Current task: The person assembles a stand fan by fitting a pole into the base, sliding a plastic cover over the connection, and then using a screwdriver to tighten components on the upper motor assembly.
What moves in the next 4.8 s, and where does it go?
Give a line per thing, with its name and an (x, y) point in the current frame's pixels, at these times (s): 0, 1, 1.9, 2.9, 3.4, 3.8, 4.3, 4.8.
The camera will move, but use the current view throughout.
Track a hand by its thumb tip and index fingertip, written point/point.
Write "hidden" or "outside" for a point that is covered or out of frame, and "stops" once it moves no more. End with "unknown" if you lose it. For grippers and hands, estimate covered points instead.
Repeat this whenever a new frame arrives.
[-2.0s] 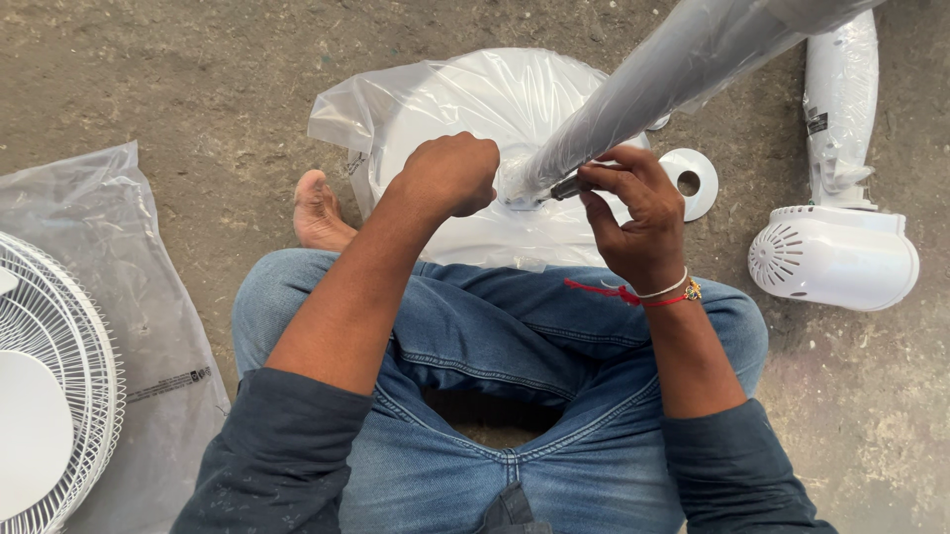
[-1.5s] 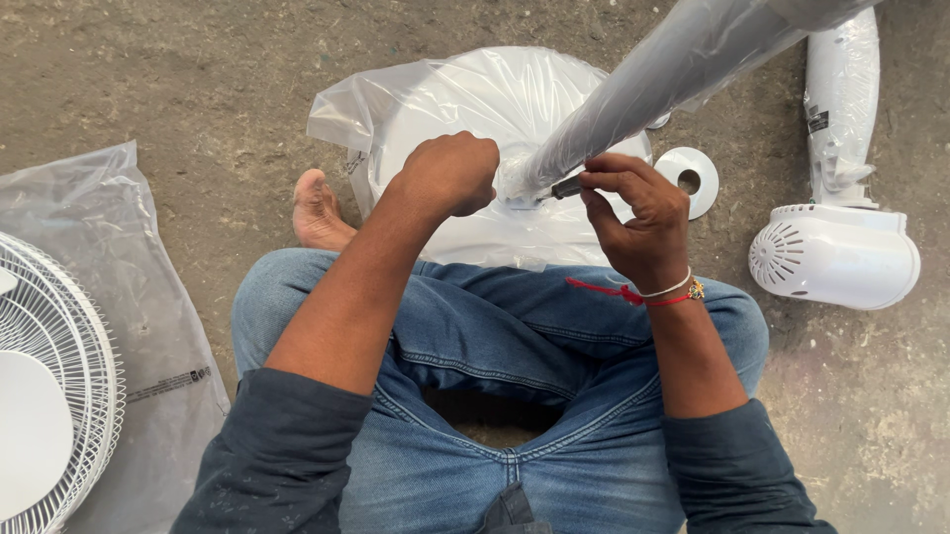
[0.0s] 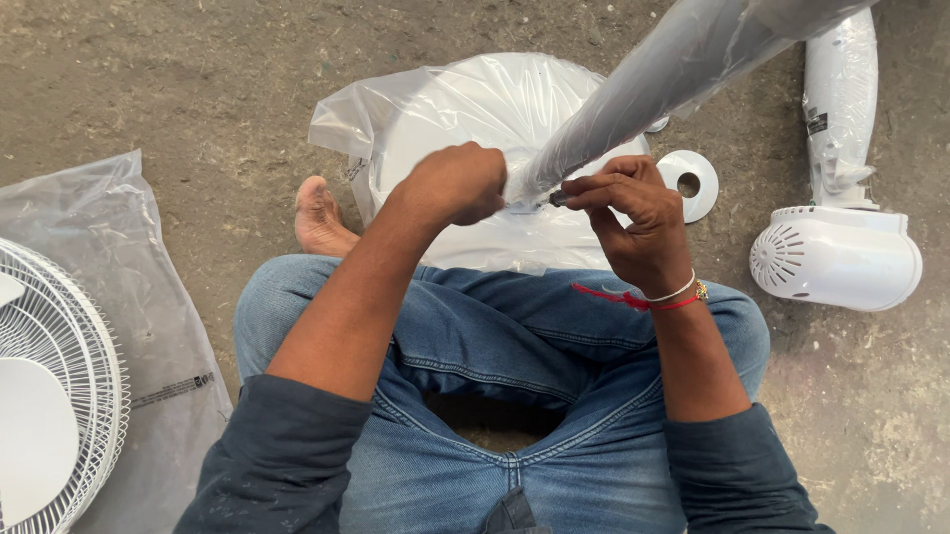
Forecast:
small dark-handled screwdriver: (560, 197) (566, 193) (560, 203) (564, 201) (563, 195) (570, 204) (523, 207) (475, 154)
left hand: (492, 209)/(488, 202) (516, 234)/(552, 193) (519, 233)/(551, 195) (519, 235)/(558, 195) (522, 235)/(560, 183) (555, 224)/(567, 202) (510, 217)/(520, 210) (455, 176)/(457, 164)
right hand: (580, 204)/(572, 202) (585, 202)/(578, 185) (563, 219)/(566, 203) (575, 213)/(574, 194) (581, 219)/(570, 205) (587, 217)/(576, 187) (593, 202)/(596, 188) (536, 215)/(548, 208)

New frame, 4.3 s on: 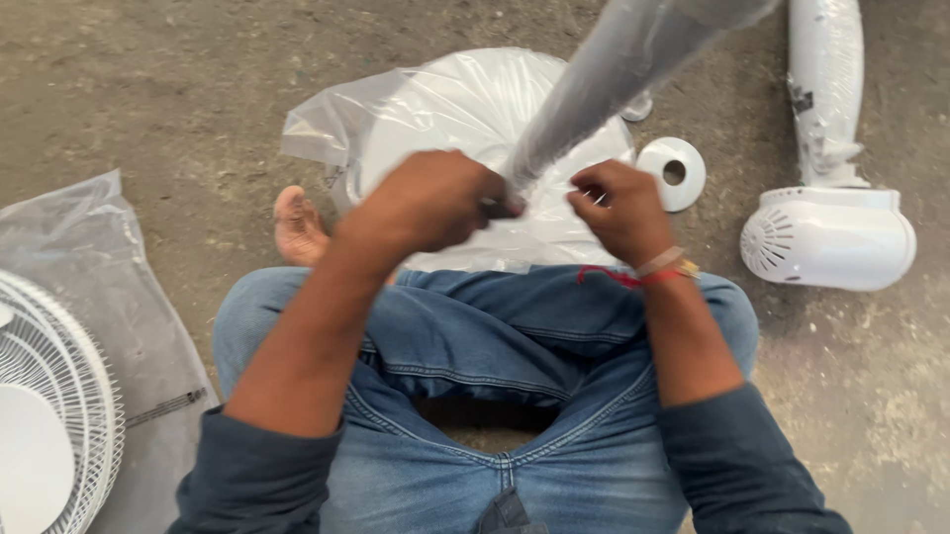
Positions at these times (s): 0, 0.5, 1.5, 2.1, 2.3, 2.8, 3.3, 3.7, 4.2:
small dark-handled screwdriver: (497, 206) (444, 156) (449, 160) (451, 161) (450, 162) (449, 165) stops
left hand: (485, 217)/(494, 210) (425, 180)/(427, 167) (430, 191)/(430, 175) (431, 192)/(434, 172) stops
right hand: (569, 195)/(572, 182) (515, 212)/(527, 204) (519, 206)/(547, 205) (521, 202)/(540, 200) (521, 209)/(539, 202) (521, 201)/(528, 196) stops

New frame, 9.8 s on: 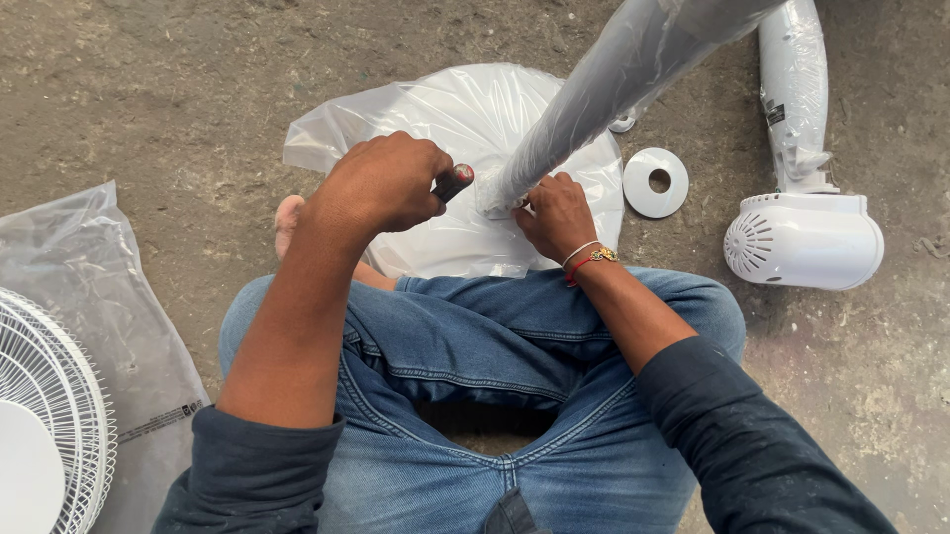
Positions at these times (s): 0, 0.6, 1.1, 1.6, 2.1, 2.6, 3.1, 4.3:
small dark-handled screwdriver: (451, 182) (452, 182) (452, 181) (452, 181) (451, 177) (529, 206) (543, 204) (526, 204)
left hand: (430, 209)/(443, 186) (431, 209)/(443, 186) (431, 210)/(442, 184) (431, 206)/(439, 185) (431, 204)/(443, 182) (525, 220)/(521, 210) (484, 231)/(502, 218) (471, 205)/(476, 203)
right hand: (516, 212)/(524, 210) (523, 214)/(530, 212) (534, 210)/(536, 203) (669, 170)/(676, 162) (711, 136)/(714, 135) (516, 239)/(525, 190) (546, 204)/(562, 181) (499, 206)/(533, 187)

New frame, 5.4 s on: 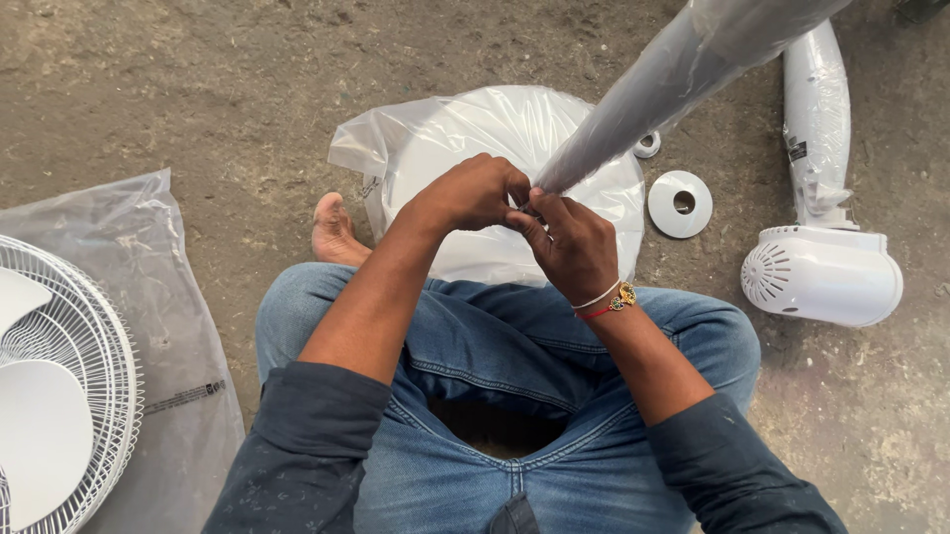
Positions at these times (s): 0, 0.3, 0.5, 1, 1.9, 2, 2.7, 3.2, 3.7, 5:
small dark-handled screwdriver: (545, 228) (542, 228) (543, 224) (547, 228) (555, 235) (560, 241) hidden hidden hidden hidden
right hand: (515, 216)/(533, 197) (518, 215)/(536, 209) (522, 216)/(541, 215) (523, 223)/(534, 217) (525, 220)/(536, 204) (528, 220)/(532, 204) (547, 228)/(526, 215) (527, 224)/(541, 206) (532, 226)/(532, 207) (534, 226)/(540, 209)

